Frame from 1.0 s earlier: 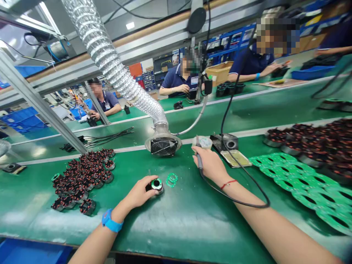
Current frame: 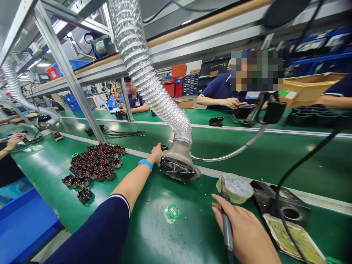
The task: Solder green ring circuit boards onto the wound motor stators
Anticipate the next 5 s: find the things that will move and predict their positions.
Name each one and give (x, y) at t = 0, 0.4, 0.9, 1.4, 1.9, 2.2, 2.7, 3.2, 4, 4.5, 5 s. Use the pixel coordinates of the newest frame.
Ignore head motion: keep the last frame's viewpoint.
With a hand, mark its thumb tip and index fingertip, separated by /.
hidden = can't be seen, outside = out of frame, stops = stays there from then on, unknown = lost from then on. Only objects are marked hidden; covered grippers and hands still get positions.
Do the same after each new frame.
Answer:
soldering iron: (227, 220) (220, 223) (219, 218) (223, 219) (218, 230) (193, 235) (150, 236) (157, 233) (182, 215) (169, 222) outside
stator with green ring board: (164, 148) (116, 156) stops
wound motor stator: hidden hidden hidden hidden hidden (111, 201) (134, 222) (138, 219) (140, 207) (138, 205) (142, 208)
green ring circuit board: (173, 213) (173, 213) (173, 213) (173, 213) (173, 213) (173, 213) (173, 213) (173, 213) (170, 212) (156, 217) (157, 216)
left hand: (167, 149)/(163, 144) (125, 150)/(123, 147) (124, 153)/(122, 149) (123, 158)/(122, 154) (108, 185)/(107, 178) (112, 206)/(117, 200) (126, 214)/(135, 200) (136, 227)/(151, 211) (143, 218)/(153, 204) (144, 219)/(151, 201) (145, 220)/(154, 207)
right hand: (216, 210)/(213, 197) (206, 215)/(204, 200) (206, 209)/(206, 197) (208, 212)/(207, 199) (199, 216)/(200, 201) (178, 221)/(180, 209) (136, 237)/(144, 221) (149, 235)/(150, 216) (172, 217)/(175, 202) (157, 223)/(162, 205) (170, 248)/(172, 242)

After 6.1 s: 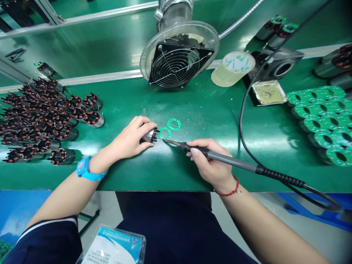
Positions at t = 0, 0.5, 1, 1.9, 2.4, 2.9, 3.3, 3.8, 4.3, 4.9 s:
soldering iron: (215, 155) (201, 149) (184, 141) (178, 135) (168, 136) (178, 138) (181, 138) (175, 134) (165, 135) (193, 132)
wound motor stator: (151, 135) (146, 133) (151, 144) (152, 142) (151, 136) (157, 138) (157, 136) (154, 137) (149, 134) (151, 134)
green ring circuit board: (165, 133) (164, 133) (164, 147) (167, 136) (157, 134) (160, 137) (158, 136) (156, 133) (153, 131) (154, 131)
left hand: (153, 143)/(157, 128) (155, 142)/(152, 127) (159, 152)/(160, 138) (147, 142)/(156, 135) (149, 139)/(154, 131) (161, 142)/(164, 132) (158, 141)/(166, 129) (156, 145)/(157, 121) (149, 130)/(147, 131) (143, 127)/(142, 131)
right hand: (190, 148)/(187, 145) (185, 140)/(181, 128) (164, 140)/(168, 124) (163, 142)/(162, 124) (154, 140)/(154, 124) (168, 140)/(166, 121) (167, 141)/(167, 125) (164, 139)/(158, 120) (151, 141)/(148, 122) (173, 131)/(170, 120)

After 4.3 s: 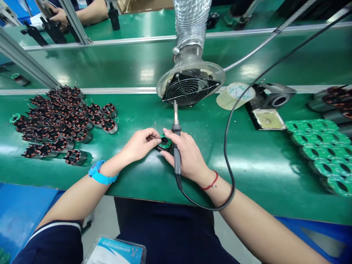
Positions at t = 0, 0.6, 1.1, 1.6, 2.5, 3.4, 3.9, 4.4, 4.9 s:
soldering iron: (177, 147) (203, 147) (209, 151) (175, 147) (178, 152) (210, 155) (176, 149) (179, 148) (178, 156)
right hand: (162, 151)/(163, 133) (185, 145)/(182, 134) (192, 148)/(186, 143) (167, 149)/(160, 133) (168, 150)/(162, 139) (188, 152)/(183, 147) (166, 151)/(160, 134) (164, 151)/(166, 131) (169, 150)/(162, 140)

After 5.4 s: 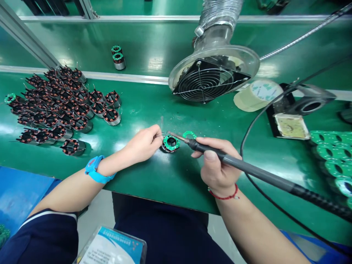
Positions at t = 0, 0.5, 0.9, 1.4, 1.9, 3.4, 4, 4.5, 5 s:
soldering iron: (227, 159) (229, 164) (218, 154) (195, 147) (195, 147) (252, 117) (262, 112) (269, 126) (282, 136)
wound motor stator: (170, 144) (170, 145) (171, 144) (169, 142) (168, 141) (135, 121) (129, 91) (124, 64) (124, 64)
green ring circuit board: (171, 142) (172, 142) (172, 142) (169, 140) (170, 139) (134, 119) (128, 88) (122, 60) (122, 60)
left hand: (160, 138)/(159, 142) (161, 137)/(159, 143) (160, 138)/(159, 142) (167, 147)/(167, 134) (172, 150)/(175, 136) (165, 128)/(157, 114) unknown
right hand: (202, 151)/(197, 141) (200, 155)/(192, 147) (200, 144)/(202, 127) (176, 146)/(184, 127) (178, 144)/(184, 131) (258, 110)/(253, 99) (265, 109)/(264, 99) (265, 113)/(259, 101) (265, 126)/(257, 109)

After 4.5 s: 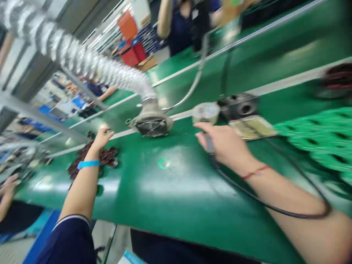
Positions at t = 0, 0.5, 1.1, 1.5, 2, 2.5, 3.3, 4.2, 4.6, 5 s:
soldering iron: (209, 142) (198, 152) (175, 168) (168, 164) (187, 168) (186, 169) (185, 171) (168, 172) (162, 177) (178, 182)
wound motor stator: hidden (108, 167) (133, 177) (144, 172) (144, 166) (146, 164) (146, 165) (134, 172) (125, 177) (144, 171)
green ring circuit board: (163, 163) (163, 163) (163, 163) (162, 164) (159, 163) (159, 163) (159, 163) (159, 162) (157, 167) (158, 170)
left hand: (113, 133)/(112, 130) (114, 173)/(112, 168) (134, 182)/(133, 171) (146, 176)/(147, 167) (151, 174)/(149, 162) (152, 171)/(150, 162) (152, 171)/(150, 162) (146, 180)/(137, 165) (140, 186)/(127, 169) (150, 178)/(150, 166)
right hand: (196, 135)/(193, 127) (183, 148)/(179, 138) (167, 167)/(164, 161) (163, 166)/(158, 157) (173, 166)/(169, 163) (171, 167)/(169, 167) (170, 168)/(168, 166) (155, 169)/(157, 157) (152, 173)/(154, 163) (166, 175)/(163, 165)

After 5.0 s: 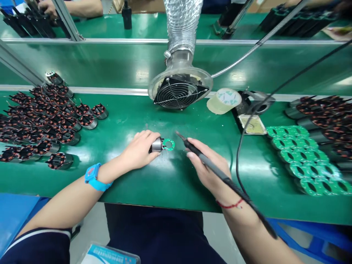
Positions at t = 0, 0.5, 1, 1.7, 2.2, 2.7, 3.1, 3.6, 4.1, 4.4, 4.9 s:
soldering iron: (208, 162) (207, 176) (199, 185) (206, 180) (207, 181) (201, 165) (203, 154) (180, 158) (196, 157) (181, 149) (178, 151)
wound motor stator: (156, 144) (157, 145) (158, 145) (158, 145) (158, 146) (156, 145) (161, 150) (161, 153) (164, 154) (164, 150) (163, 146)
green ring circuit board: (168, 144) (168, 144) (168, 144) (168, 144) (168, 144) (168, 146) (176, 142) (172, 157) (180, 154) (172, 146) (167, 146)
left hand: (158, 153)/(160, 139) (157, 153)/(161, 136) (158, 152)/(163, 138) (159, 152)/(162, 139) (158, 152)/(163, 139) (160, 152)/(159, 139) (162, 160)/(164, 145) (158, 158)/(163, 149) (166, 163)/(161, 152) (159, 154)/(158, 150) (158, 150)/(161, 142)
right hand: (189, 153)/(187, 141) (191, 167)/(188, 163) (185, 172)/(182, 169) (189, 170)/(187, 164) (192, 171)/(189, 166) (186, 158)/(183, 147) (180, 145)/(186, 136) (165, 163)/(166, 147) (175, 162)/(178, 142) (169, 151)/(167, 137) (164, 153)/(167, 138)

